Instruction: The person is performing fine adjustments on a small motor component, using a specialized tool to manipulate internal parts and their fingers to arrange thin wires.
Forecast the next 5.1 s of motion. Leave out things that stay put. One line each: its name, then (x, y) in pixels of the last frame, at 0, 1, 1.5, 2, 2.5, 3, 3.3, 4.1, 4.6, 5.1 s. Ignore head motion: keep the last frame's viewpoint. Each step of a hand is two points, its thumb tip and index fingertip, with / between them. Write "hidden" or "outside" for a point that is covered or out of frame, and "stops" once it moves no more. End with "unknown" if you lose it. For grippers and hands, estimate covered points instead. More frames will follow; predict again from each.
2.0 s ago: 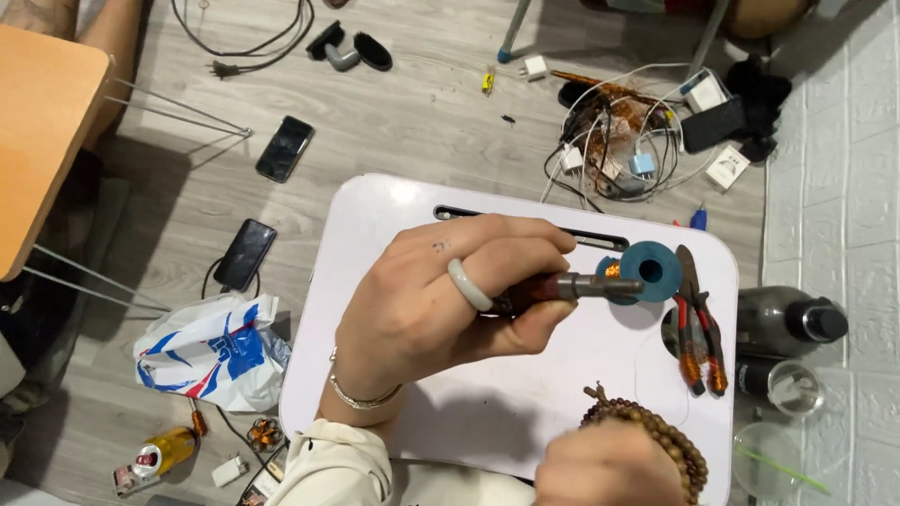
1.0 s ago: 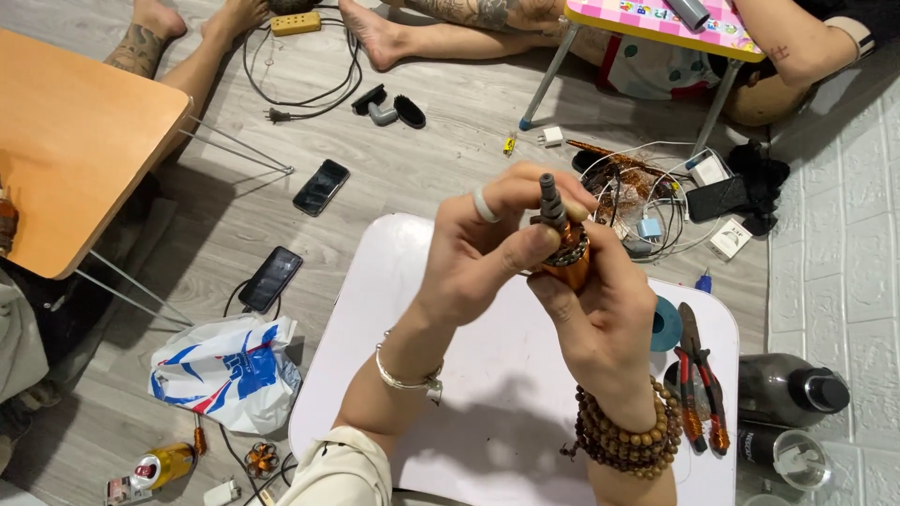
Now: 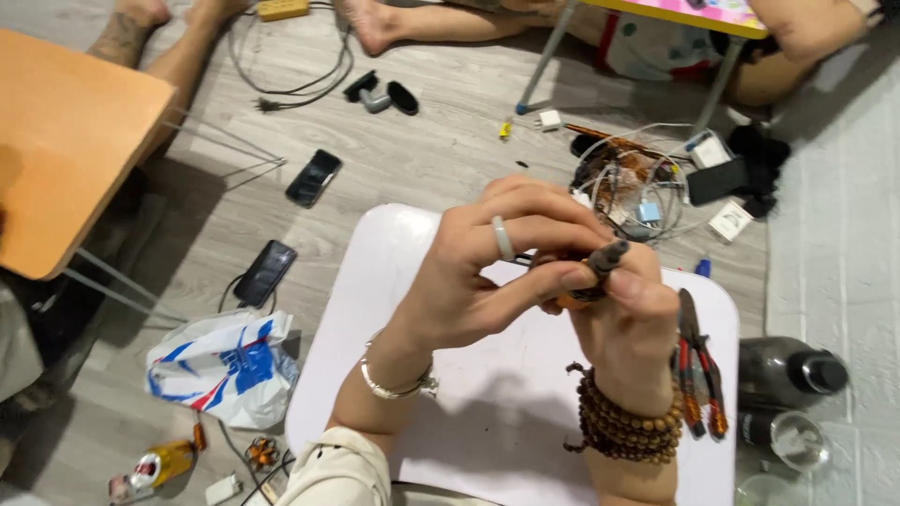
copper-wound motor armature with steel shaft: (589, 278) (584, 284) (570, 300) (572, 295) (578, 302) (585, 292) (593, 292) (577, 292) (565, 281) (578, 307)
left hand: (591, 284)/(600, 259) (591, 285)/(590, 257) (570, 308)/(585, 279) (572, 297)/(582, 270) (566, 295)/(581, 275) (582, 284)/(589, 260) (595, 287)/(599, 264) (569, 285)/(580, 254) (550, 278)/(562, 257) (568, 321)/(578, 295)
right hand: (622, 275)/(564, 282) (611, 281)/(542, 260) (598, 290)/(547, 286) (601, 289)/(547, 283) (606, 296)/(545, 291) (617, 282)/(548, 262) (628, 282)/(555, 265) (576, 319)/(548, 270) (576, 285)/(538, 268) (601, 305)/(567, 310)

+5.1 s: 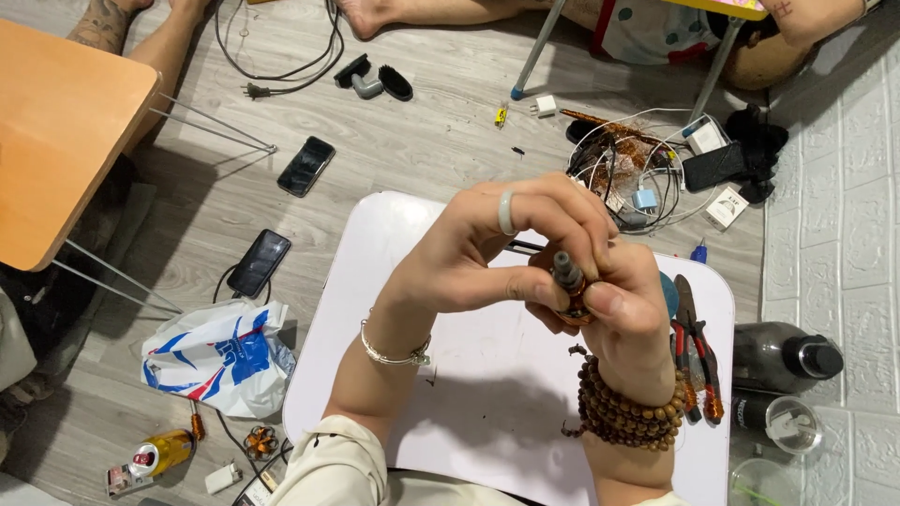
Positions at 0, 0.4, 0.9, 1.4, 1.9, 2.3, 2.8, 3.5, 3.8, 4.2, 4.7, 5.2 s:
copper-wound motor armature with steel shaft: (574, 292) (575, 298) (573, 303) (570, 300) (569, 300) (565, 302) (565, 298) (578, 291) (580, 290) (564, 280) (575, 268) (581, 265)
left hand: (563, 306)/(573, 279) (570, 330)/(577, 292) (570, 333)/(575, 303) (565, 332)/(571, 293) (565, 335)/(573, 293) (562, 327)/(571, 296) (565, 332)/(572, 298) (569, 305)/(596, 287) (571, 303)/(602, 283) (560, 278)/(589, 263) (553, 279)/(571, 248) (561, 283)/(570, 241)
right hand: (597, 290)/(563, 296) (597, 309)/(565, 308) (588, 311)/(562, 306) (591, 305)/(561, 300) (589, 308)/(555, 313) (579, 319)/(554, 318) (586, 313)/(548, 274) (602, 297)/(565, 264) (608, 298)/(545, 255) (555, 284)/(539, 277) (589, 264)/(546, 260) (593, 268)/(554, 264)

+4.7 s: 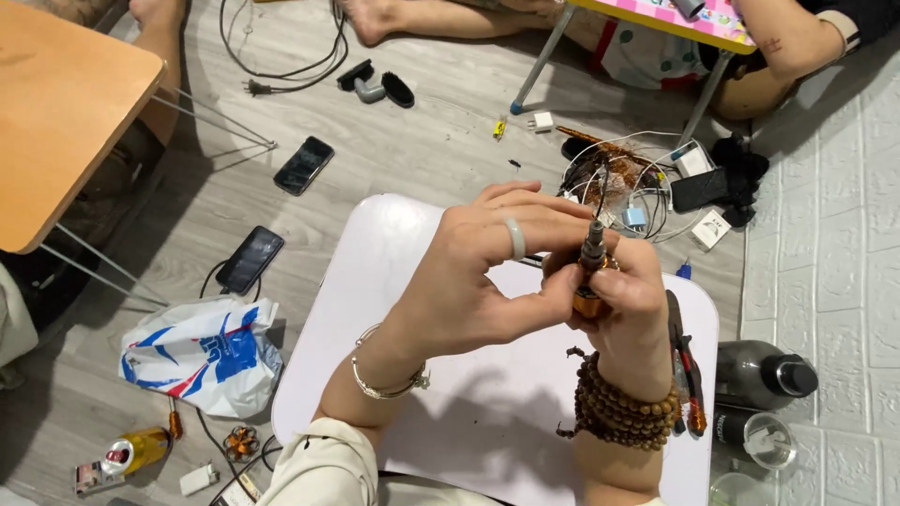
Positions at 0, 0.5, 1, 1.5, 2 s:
copper-wound motor armature with steel shaft: (592, 277) (596, 275) (590, 278) (592, 279) (604, 306)
left hand: (572, 286)/(593, 256) (578, 291)/(591, 249) (569, 288)/(582, 249) (578, 293)/(584, 251) (585, 299)/(608, 277)
right hand: (605, 274)/(558, 268) (606, 278)/(566, 272) (607, 272)/(566, 281) (610, 276)/(565, 283) (634, 297)/(569, 294)

